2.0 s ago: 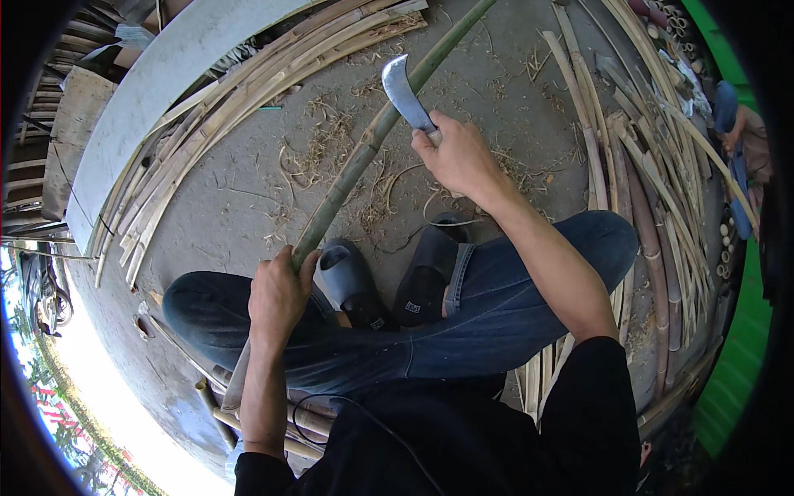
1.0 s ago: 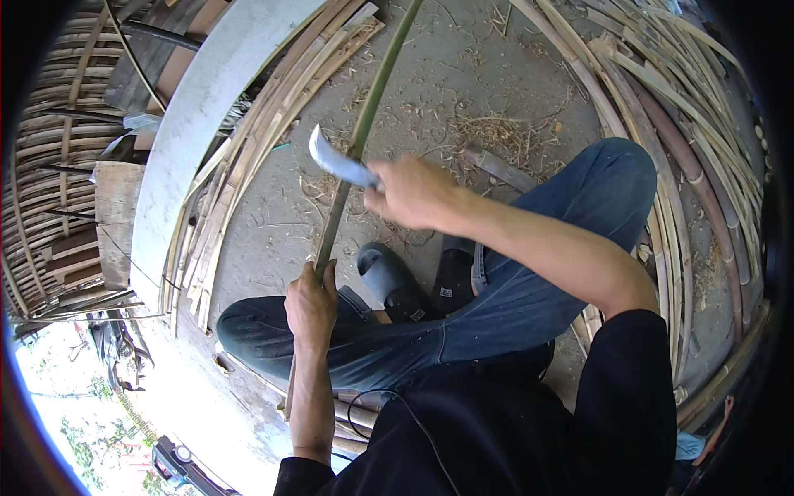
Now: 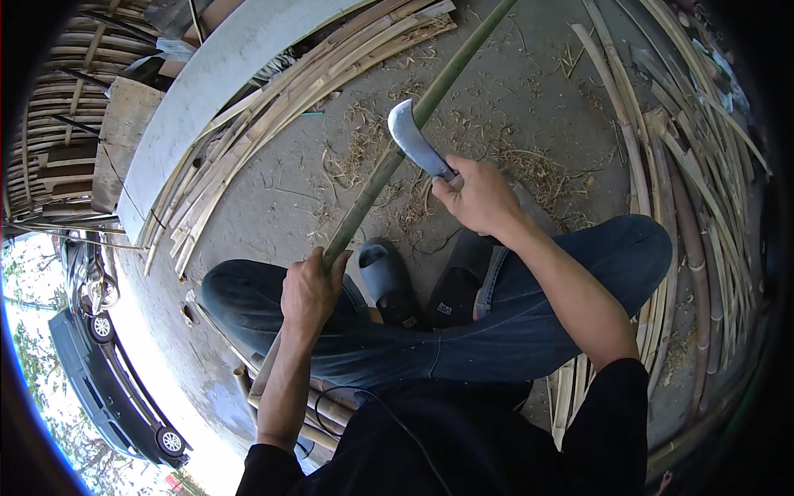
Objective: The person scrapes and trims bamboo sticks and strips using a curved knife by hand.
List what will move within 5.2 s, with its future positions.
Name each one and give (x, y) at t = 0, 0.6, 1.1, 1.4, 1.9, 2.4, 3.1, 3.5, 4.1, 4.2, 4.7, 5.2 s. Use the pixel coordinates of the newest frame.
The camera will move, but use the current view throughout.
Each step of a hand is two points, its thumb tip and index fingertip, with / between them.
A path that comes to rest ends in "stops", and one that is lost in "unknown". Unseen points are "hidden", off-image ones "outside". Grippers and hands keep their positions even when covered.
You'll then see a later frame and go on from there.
curved knife with wooden handle: (424, 155) (461, 107) (432, 136) (451, 113) (459, 108) (443, 137) (442, 124) (462, 98) (380, 233) (426, 149) (507, 148) (467, 163)
long green split bamboo strip: (375, 186) (390, 183) (381, 198) (385, 197) (380, 197) (381, 198) (388, 184) (394, 184) (401, 177) (393, 183) (369, 212) (332, 229)
left hand: (348, 255)/(327, 260) (361, 254)/(337, 266) (364, 252)/(340, 267) (365, 255)/(341, 269) (364, 256)/(341, 268) (361, 258)/(338, 268) (358, 260)/(335, 265) (359, 258)/(336, 268) (365, 254)/(342, 260) (362, 263)/(335, 255) (311, 358)/(266, 341) (249, 381)/(230, 368)
right hand: (437, 172)/(445, 168) (460, 155)/(474, 123) (445, 176)/(456, 159) (454, 162)/(466, 147) (471, 154)/(483, 134) (467, 164)/(478, 153) (461, 166)/(472, 148) (454, 169)/(466, 154) (425, 230)/(430, 215) (434, 201)/(445, 188) (503, 194)/(510, 178) (464, 212)/(471, 193)

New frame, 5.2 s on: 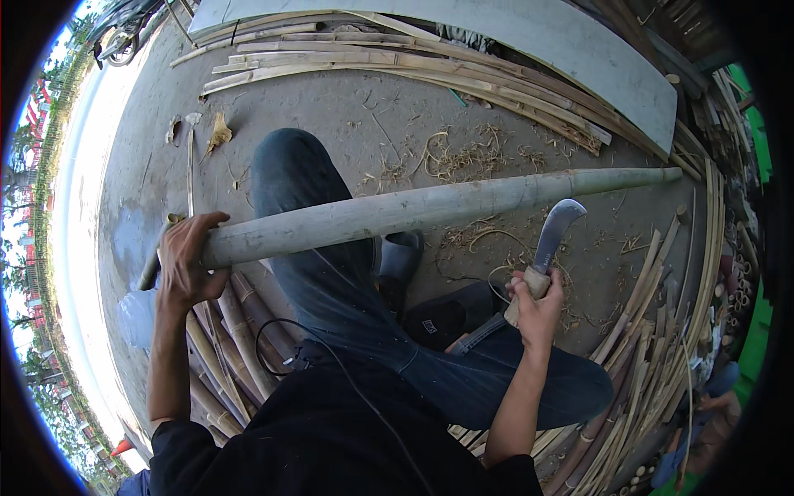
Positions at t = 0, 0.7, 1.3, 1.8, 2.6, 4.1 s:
curved knife with wooden handle: (547, 250) (458, 226) (548, 207) (638, 217) (531, 216) (511, 230)
long green split bamboo strip: (434, 205) (480, 195) (520, 219) (539, 215) (537, 196) (498, 211)
left hand: (224, 258)/(219, 231) (288, 228)/(251, 238) (338, 260)/(299, 272) (330, 249)/(294, 260) (323, 223)/(291, 246) (349, 225)/(322, 257)
right hand: (518, 277)/(530, 269) (453, 266)/(481, 246) (552, 252)/(564, 239) (619, 243)/(626, 241) (532, 254)/(545, 245) (502, 271)/(519, 265)

